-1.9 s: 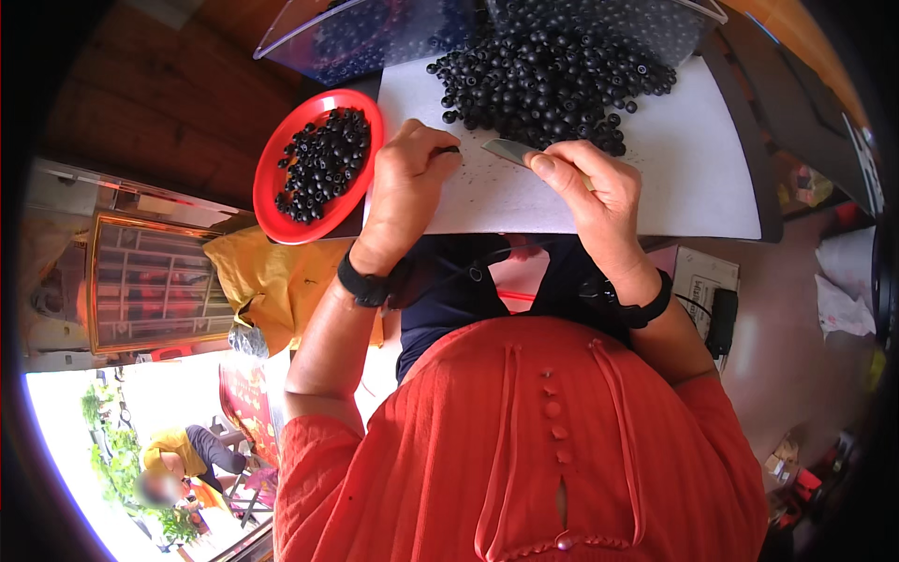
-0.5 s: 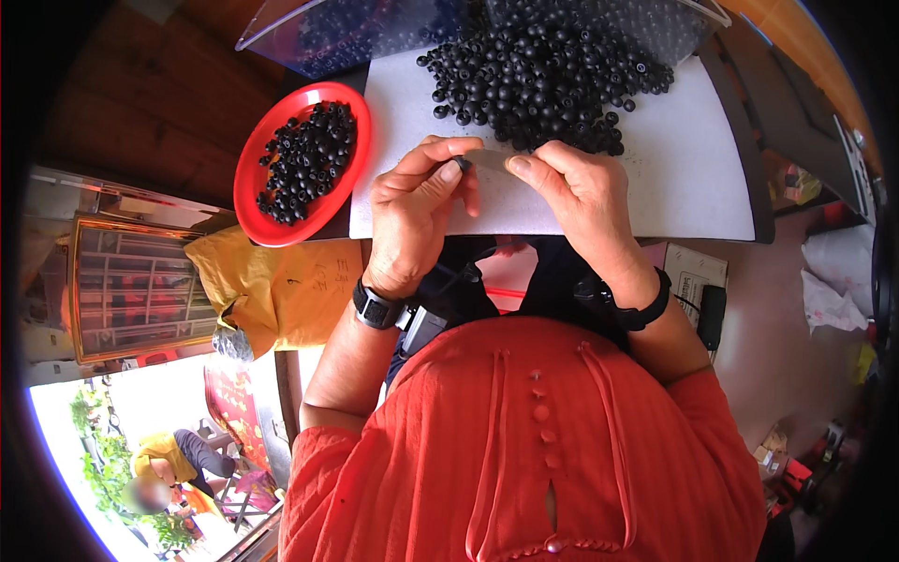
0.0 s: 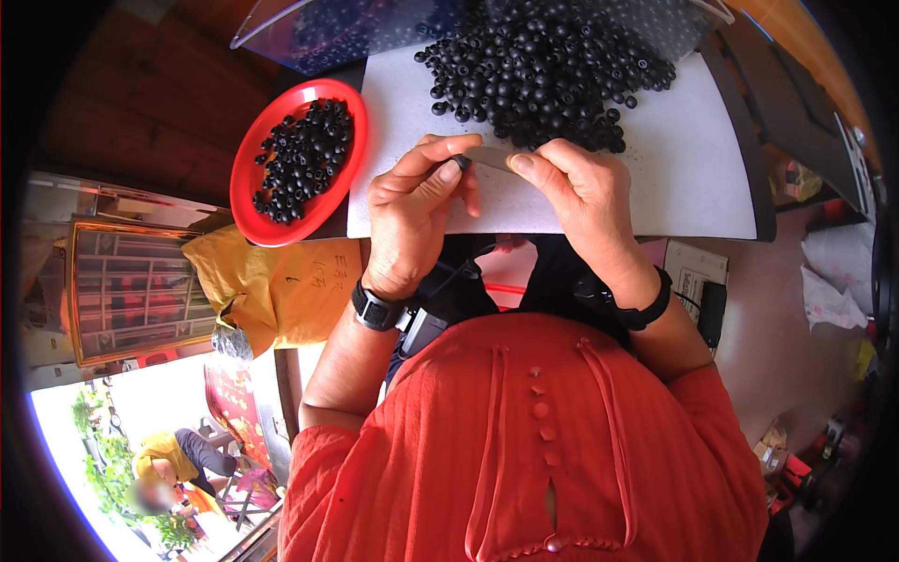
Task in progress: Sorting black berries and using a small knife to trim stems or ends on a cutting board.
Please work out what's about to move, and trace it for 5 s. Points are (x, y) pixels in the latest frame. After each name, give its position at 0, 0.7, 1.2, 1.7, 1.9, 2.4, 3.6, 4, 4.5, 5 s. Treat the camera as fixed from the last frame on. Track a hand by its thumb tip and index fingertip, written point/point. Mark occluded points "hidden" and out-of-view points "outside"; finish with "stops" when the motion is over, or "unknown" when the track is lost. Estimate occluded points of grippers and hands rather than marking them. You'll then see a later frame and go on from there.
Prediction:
small knife: (501, 160) (526, 144) (538, 127) (525, 138) (522, 140) (516, 143) (504, 162) (504, 160) (499, 160) (496, 163)
black berry: hidden hidden hidden hidden hidden (441, 184) (454, 159) (456, 159) (458, 162) (457, 166)
left hand: (455, 166)/(478, 141) (322, 154)/(325, 130) (495, 139)/(479, 72) (482, 172)/(478, 117) (476, 185)/(474, 133) (431, 199)/(421, 158) (447, 165)/(459, 148) (444, 160)/(463, 139) (451, 168)/(472, 142) (448, 168)/(469, 147)
right hand: (516, 158)/(544, 181) (542, 147)/(545, 158) (554, 132)/(551, 142) (540, 142)/(545, 154) (539, 144)/(543, 155) (534, 148)/(539, 156) (521, 162)/(536, 171) (519, 160)/(534, 173) (514, 159)/(534, 174) (509, 166)/(539, 179)

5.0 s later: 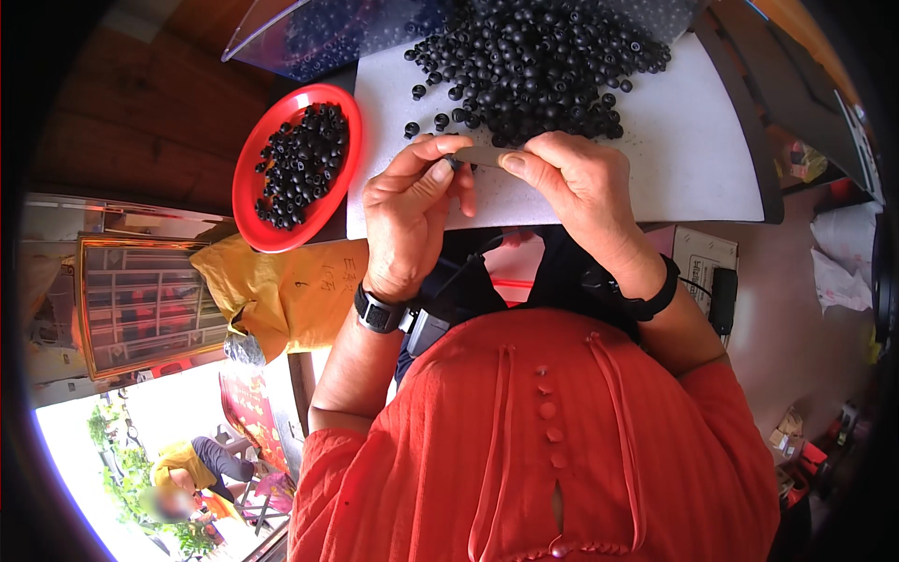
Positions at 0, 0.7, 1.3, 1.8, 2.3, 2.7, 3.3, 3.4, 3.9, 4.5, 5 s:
black berry: (470, 165) (470, 165) (469, 156) (462, 166) (454, 160) (450, 159) (452, 162) (451, 162) (448, 163) hidden hidden
left hand: (444, 164)/(464, 142) (306, 160)/(309, 134) (454, 170)/(456, 151) (454, 183)/(457, 156) (447, 164)/(458, 139) (442, 164)/(457, 133) (446, 165)/(462, 141) (447, 164)/(462, 142) (452, 167)/(469, 145) (403, 154)/(399, 138) (427, 168)/(426, 151)
right hand: (505, 159)/(537, 170) (527, 155)/(538, 159) (522, 148)/(537, 157) (512, 148)/(531, 161) (509, 148)/(529, 162) (508, 150)/(530, 163) (504, 156)/(535, 169) (503, 160)/(536, 171) (512, 157)/(531, 169) (525, 152)/(537, 158) (526, 152)/(536, 157)

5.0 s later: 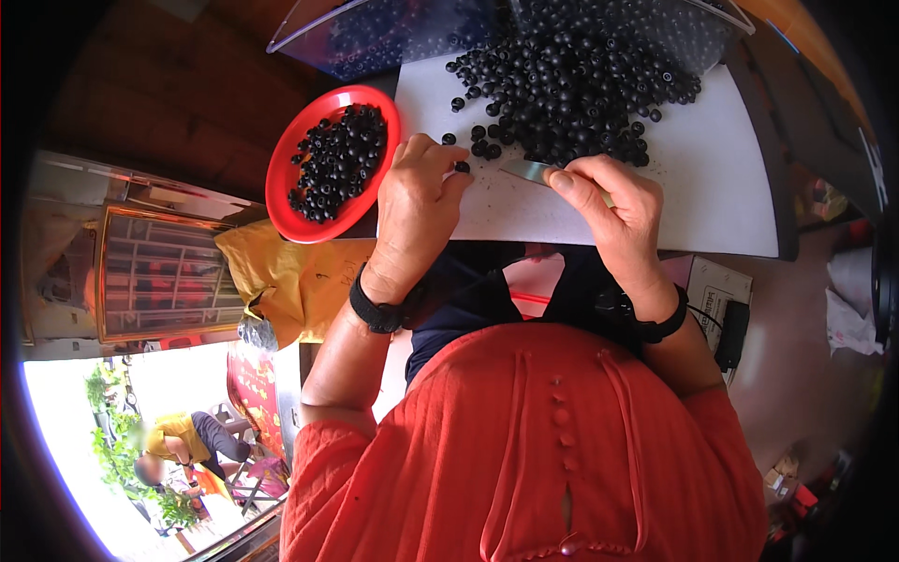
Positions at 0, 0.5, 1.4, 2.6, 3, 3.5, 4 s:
small knife: (537, 171) (536, 173) (529, 171) (524, 171) (523, 173) (519, 186) (519, 182)
black berry: (462, 167) (474, 170) (484, 182) stops
left hand: (459, 178)/(460, 162) (464, 180)/(463, 170) (481, 193)/(485, 176) (477, 178)/(493, 153) (478, 179)/(493, 153) (474, 181)/(492, 158) (481, 182)/(498, 161)
right hand: (555, 173)/(563, 179) (553, 171)/(562, 177) (545, 172)/(563, 184) (538, 170)/(555, 183) (538, 172)/(556, 185) stops

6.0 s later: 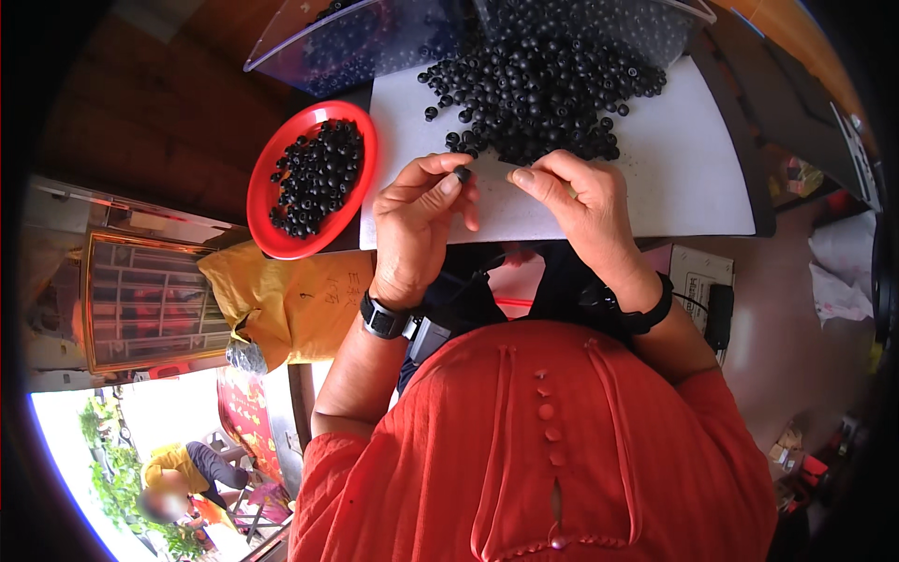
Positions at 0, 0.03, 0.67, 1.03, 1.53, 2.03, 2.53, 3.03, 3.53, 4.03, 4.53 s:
black berry: (452, 139) (452, 139) (452, 139) (452, 139) (452, 139) (452, 139) (453, 145) (435, 154) (445, 178) (444, 179) (457, 185)
left hand: (453, 177)/(465, 159) (454, 177)/(466, 159) (455, 180)/(470, 156) (453, 183)/(470, 155) (454, 185)/(470, 161) (351, 166)/(346, 136) (431, 161)/(446, 134) (431, 166)/(430, 151) (438, 188)/(436, 178) (437, 188)/(437, 178) (456, 185)/(468, 171)

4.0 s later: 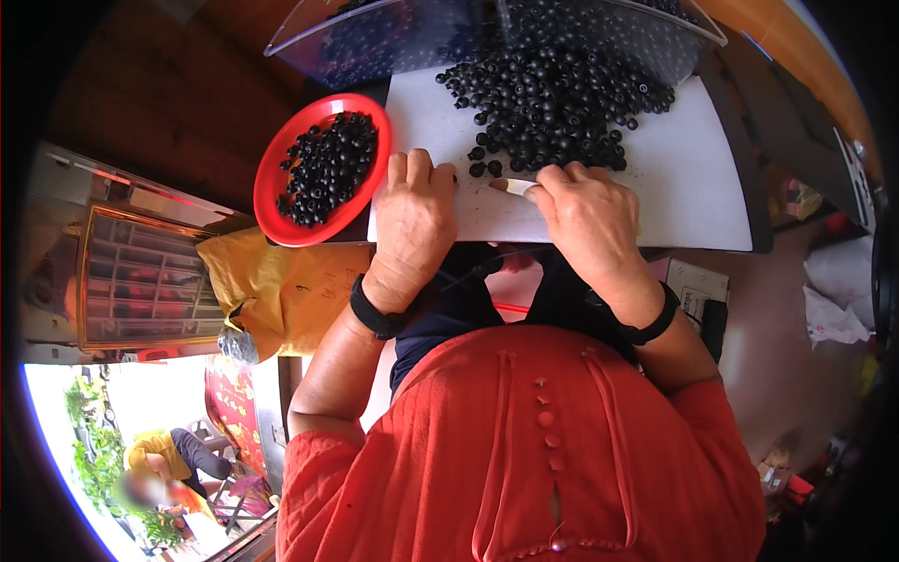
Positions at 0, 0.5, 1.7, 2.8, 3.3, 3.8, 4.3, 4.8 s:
small knife: (523, 188) (505, 187) (502, 187) (517, 190) (533, 159) (521, 166) (513, 172) (510, 176)
black berry: (476, 169) (476, 169) (476, 169) (476, 169) (476, 169) (454, 184) (447, 178) (445, 177)
left hand: (445, 188)/(445, 179) (466, 185)/(478, 173) (462, 191)/(478, 168) (449, 192)/(462, 167) (459, 184)/(459, 172) (438, 195)/(448, 183) (436, 182)/(438, 181) (434, 191)/(440, 179)
right hand: (535, 187)/(554, 191) (522, 189)/(529, 196) (516, 187)/(543, 209) (531, 192)/(538, 200) (546, 164)/(545, 179) (538, 171)/(543, 184) (530, 176)/(538, 188) (524, 179)/(536, 189)

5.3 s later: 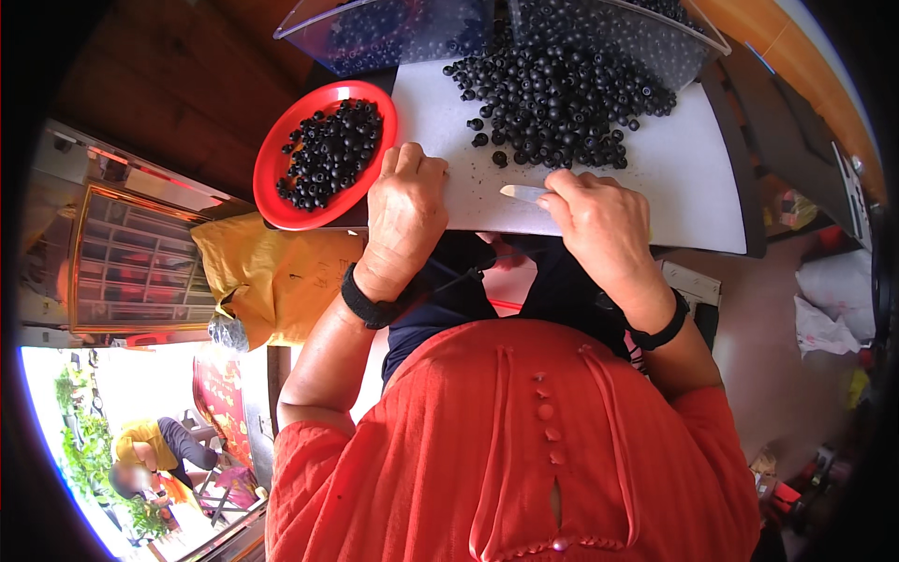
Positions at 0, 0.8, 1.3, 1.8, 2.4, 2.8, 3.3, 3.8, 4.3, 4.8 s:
small knife: (532, 194) (510, 168) (511, 172) (510, 175) (508, 176) (504, 186) (506, 181) (534, 157) (530, 155) (525, 162)
black berry: (462, 166) (480, 168) (475, 170) (473, 170) (477, 173) (475, 174) (470, 171) hidden hidden hidden
black berry: (500, 159) (500, 159) (500, 159) (500, 159) (500, 159) (500, 159) (500, 159) (500, 159) (493, 158) (455, 172)
left hand: (434, 179)/(439, 166) (470, 170)/(484, 153) (466, 174)/(480, 154) (466, 176)/(484, 155) (469, 181)/(487, 158) (473, 181)/(489, 161) (472, 180)/(488, 161) (328, 148)/(332, 124) (494, 170)/(489, 153) (448, 185)/(445, 160)
right hand: (546, 195)/(562, 194) (525, 175)/(535, 186) (526, 173)/(547, 196) (525, 175)/(553, 202) (523, 179)/(551, 203) (517, 187)/(547, 206) (520, 186)/(549, 205) (553, 167)/(546, 184) (546, 164)/(543, 181) (542, 169)/(541, 185)

